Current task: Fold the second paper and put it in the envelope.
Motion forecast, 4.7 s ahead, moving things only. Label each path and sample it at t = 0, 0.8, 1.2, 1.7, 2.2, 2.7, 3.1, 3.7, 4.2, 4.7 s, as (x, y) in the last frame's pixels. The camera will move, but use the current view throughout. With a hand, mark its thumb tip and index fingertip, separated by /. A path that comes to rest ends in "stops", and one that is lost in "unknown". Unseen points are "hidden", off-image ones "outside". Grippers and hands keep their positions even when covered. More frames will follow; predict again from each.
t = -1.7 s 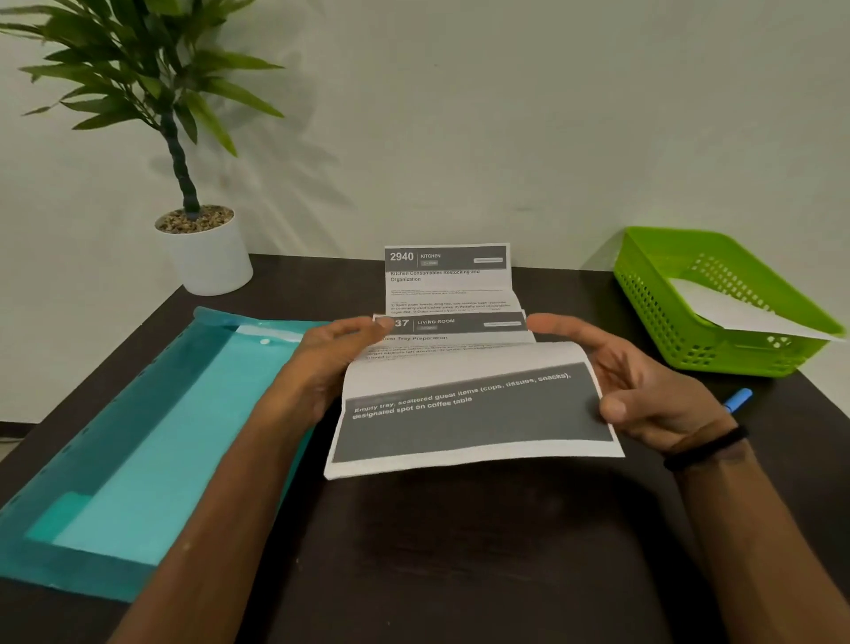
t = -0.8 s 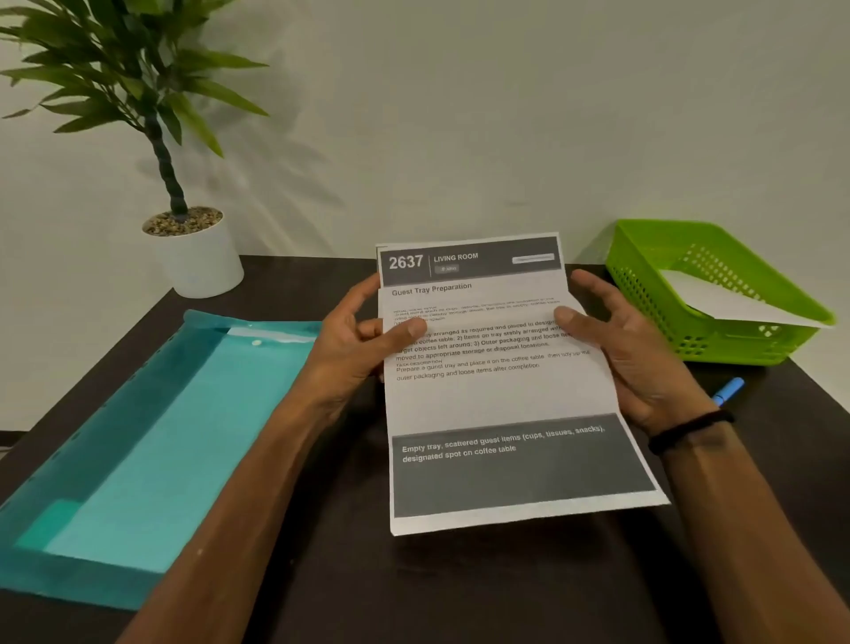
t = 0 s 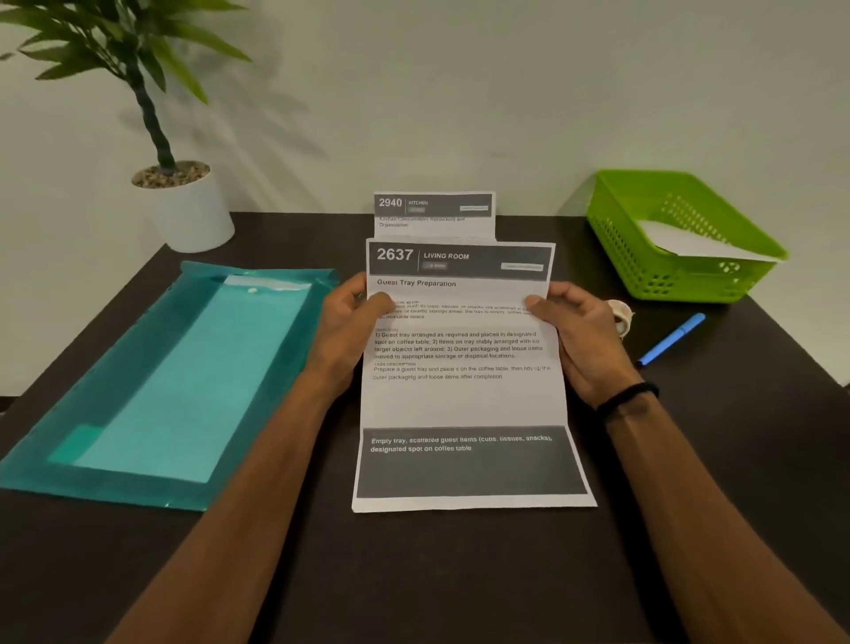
printed paper sheet numbered 2637: (465, 374) (468, 371) (474, 384) (476, 402) (469, 443) (469, 428) (465, 392) (459, 377) (453, 370) (473, 332)
left hand: (392, 307)/(400, 287) (369, 285)/(398, 290) (401, 293)/(405, 290) (431, 333)/(426, 323) (457, 344)/(456, 344) (433, 337)/(425, 342) (394, 290)/(396, 296) (396, 270)/(396, 279) (383, 263)/(386, 271) (404, 298)/(412, 297)
right hand: (526, 304)/(527, 294) (535, 301)/(533, 289) (561, 293)/(537, 305) (510, 313)/(518, 307) (473, 350)/(475, 311) (478, 335)/(486, 311) (506, 310)/(514, 292) (527, 288)/(536, 276) (509, 309)/(508, 281) (526, 300)/(530, 270)

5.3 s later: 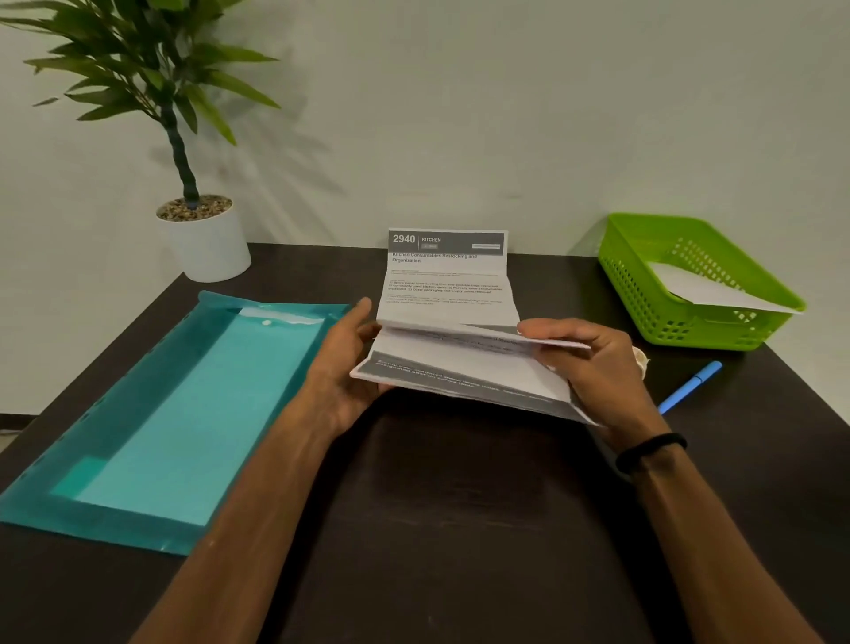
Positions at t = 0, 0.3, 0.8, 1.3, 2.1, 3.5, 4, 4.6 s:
printed paper sheet numbered 2637: (475, 361) (467, 357) (482, 375) (490, 460) (480, 477) (475, 343) (479, 331) (482, 359)
left hand: (378, 301)/(410, 322) (387, 293)/(414, 314) (406, 333)/(407, 321) (424, 386)/(443, 364) (447, 357)/(438, 373) (411, 316)/(417, 325) (395, 327)/(406, 325) (419, 345)/(421, 329)
right hand: (534, 353)/(527, 333) (536, 367)/(515, 351) (587, 318)/(549, 332) (514, 412)/(501, 415) (485, 391)/(480, 396) (526, 348)/(529, 318) (536, 342)/(537, 322) (551, 351)/(534, 331)

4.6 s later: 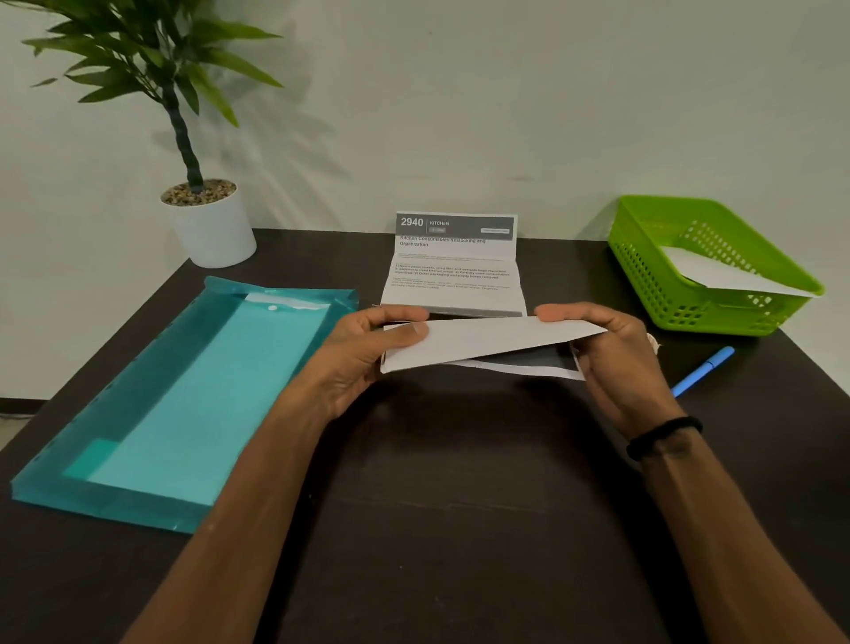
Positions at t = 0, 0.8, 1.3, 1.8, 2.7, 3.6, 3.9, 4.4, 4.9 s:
printed paper sheet numbered 2637: (489, 344) (485, 351) (481, 369) (486, 352) (470, 315) (457, 302) (460, 296) (451, 353) (449, 380)
left hand: (426, 329)/(427, 313) (466, 326)/(464, 309) (475, 346)/(468, 336) (451, 336)/(448, 319) (408, 291)/(404, 281) (466, 332)/(468, 333) (414, 297)/(420, 316) (419, 295)/(408, 274) (458, 340)/(456, 340)
right hand: (559, 336)/(542, 315) (507, 337)/(515, 321) (487, 347)/(484, 341) (505, 339)/(506, 335) (564, 304)/(562, 303) (510, 328)/(517, 305) (512, 330)/(517, 311) (512, 342)/(507, 322) (487, 350)/(482, 340)

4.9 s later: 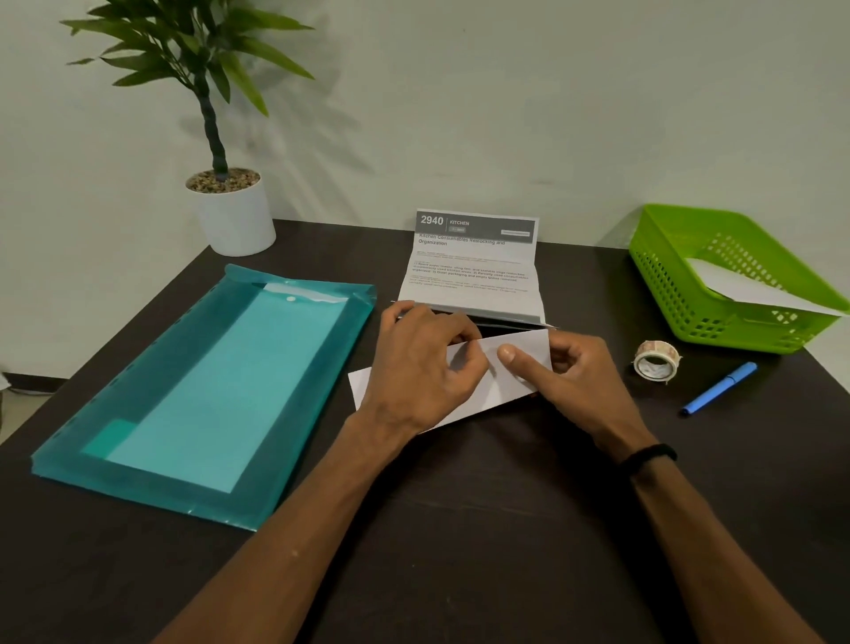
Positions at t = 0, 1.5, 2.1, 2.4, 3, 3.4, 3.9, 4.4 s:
printed paper sheet numbered 2637: (465, 381) (464, 409) stops
white paper envelope: hidden hidden (220, 392) (220, 392) (224, 393) (226, 359) (258, 212) (313, 179)
left hand: (478, 341)/(475, 341) (337, 319)/(318, 289) (340, 321)/(295, 273) (334, 320)/(283, 275) (333, 316)/(276, 271) (339, 309)/(277, 273) (346, 308)/(286, 280) (370, 261)/(341, 242)
right hand: (508, 352)/(502, 342) (521, 346)/(531, 326) (338, 293)/(336, 296) (326, 294)/(322, 290) (324, 298)/(329, 294) (326, 260)/(324, 263) (378, 160)/(369, 156) (470, 197)/(471, 181)

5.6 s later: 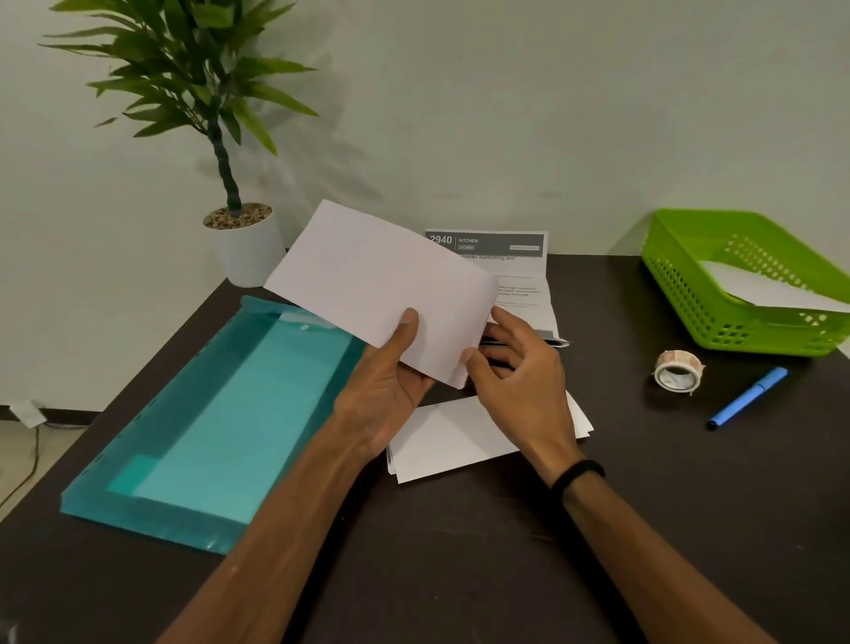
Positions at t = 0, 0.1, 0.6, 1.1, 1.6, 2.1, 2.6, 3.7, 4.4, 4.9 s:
white paper envelope: (389, 288) (383, 283) (382, 293) (417, 310) (411, 297) (396, 277) (453, 289) (414, 343) (434, 344) (439, 335)
left hand: (415, 314)/(421, 296) (415, 314)/(420, 295) (390, 305)/(387, 289) (408, 315)/(402, 297) (394, 304)/(398, 288) (416, 316)/(414, 298) (435, 340)/(325, 235) (461, 389)/(425, 283) (474, 388)/(453, 293) (454, 383)/(420, 268)
right hand: (465, 349)/(492, 302) (473, 351)/(493, 304) (491, 340)/(499, 319) (497, 327)/(518, 299) (497, 332)/(500, 322) (497, 332)/(506, 307) (524, 322)/(534, 306) (534, 318)/(531, 324) (509, 362)/(481, 341) (529, 343)/(500, 331)

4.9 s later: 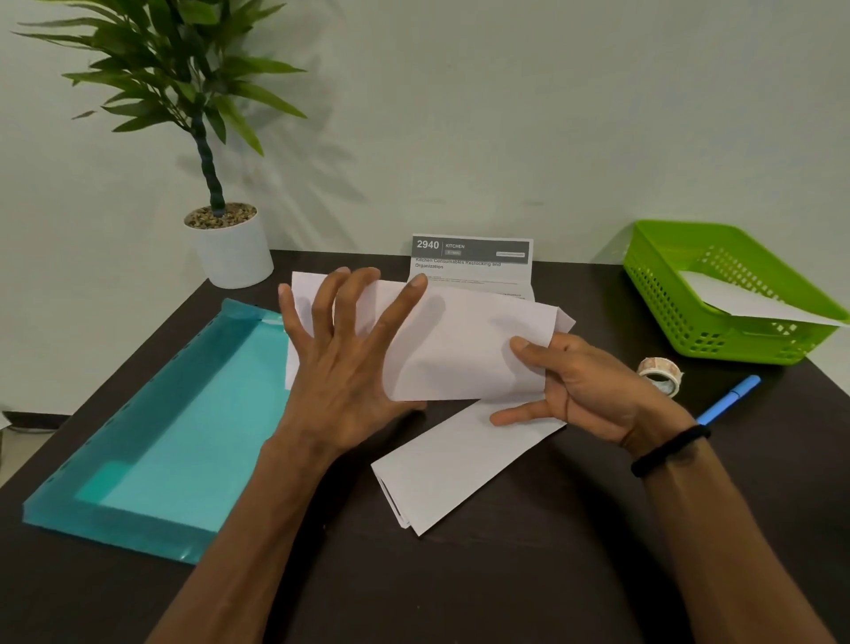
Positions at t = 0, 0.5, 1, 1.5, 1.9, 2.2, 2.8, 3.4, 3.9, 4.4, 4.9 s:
printed paper sheet numbered 2637: (471, 454) (471, 454) (471, 454) (473, 456) (470, 474) (495, 410) (569, 281) (547, 323) (541, 310) (517, 321) hidden
white paper envelope: (425, 340) (424, 345) (396, 340) (370, 334) (353, 331) (341, 324) (346, 326) (366, 335) (374, 337) (381, 342) (383, 343)
left hand: (440, 388)/(407, 273) (456, 395)/(424, 279) (432, 387)/(406, 275) (408, 376)/(378, 270) (394, 361)/(360, 264) (386, 352)/(347, 261) (393, 358)/(354, 264) (419, 384)/(396, 276) (425, 382)/(400, 280) (438, 388)/(412, 287) (441, 381)/(407, 286)
right hand: (514, 349)/(486, 337) (512, 334)/(481, 318) (525, 307)/(494, 299) (497, 414)/(528, 378) (503, 432)/(509, 381) (546, 374)/(541, 358) (612, 313)/(626, 299) (583, 322)/(592, 298) (564, 308)/(578, 299) (509, 323)/(506, 322) (514, 304)/(490, 313)

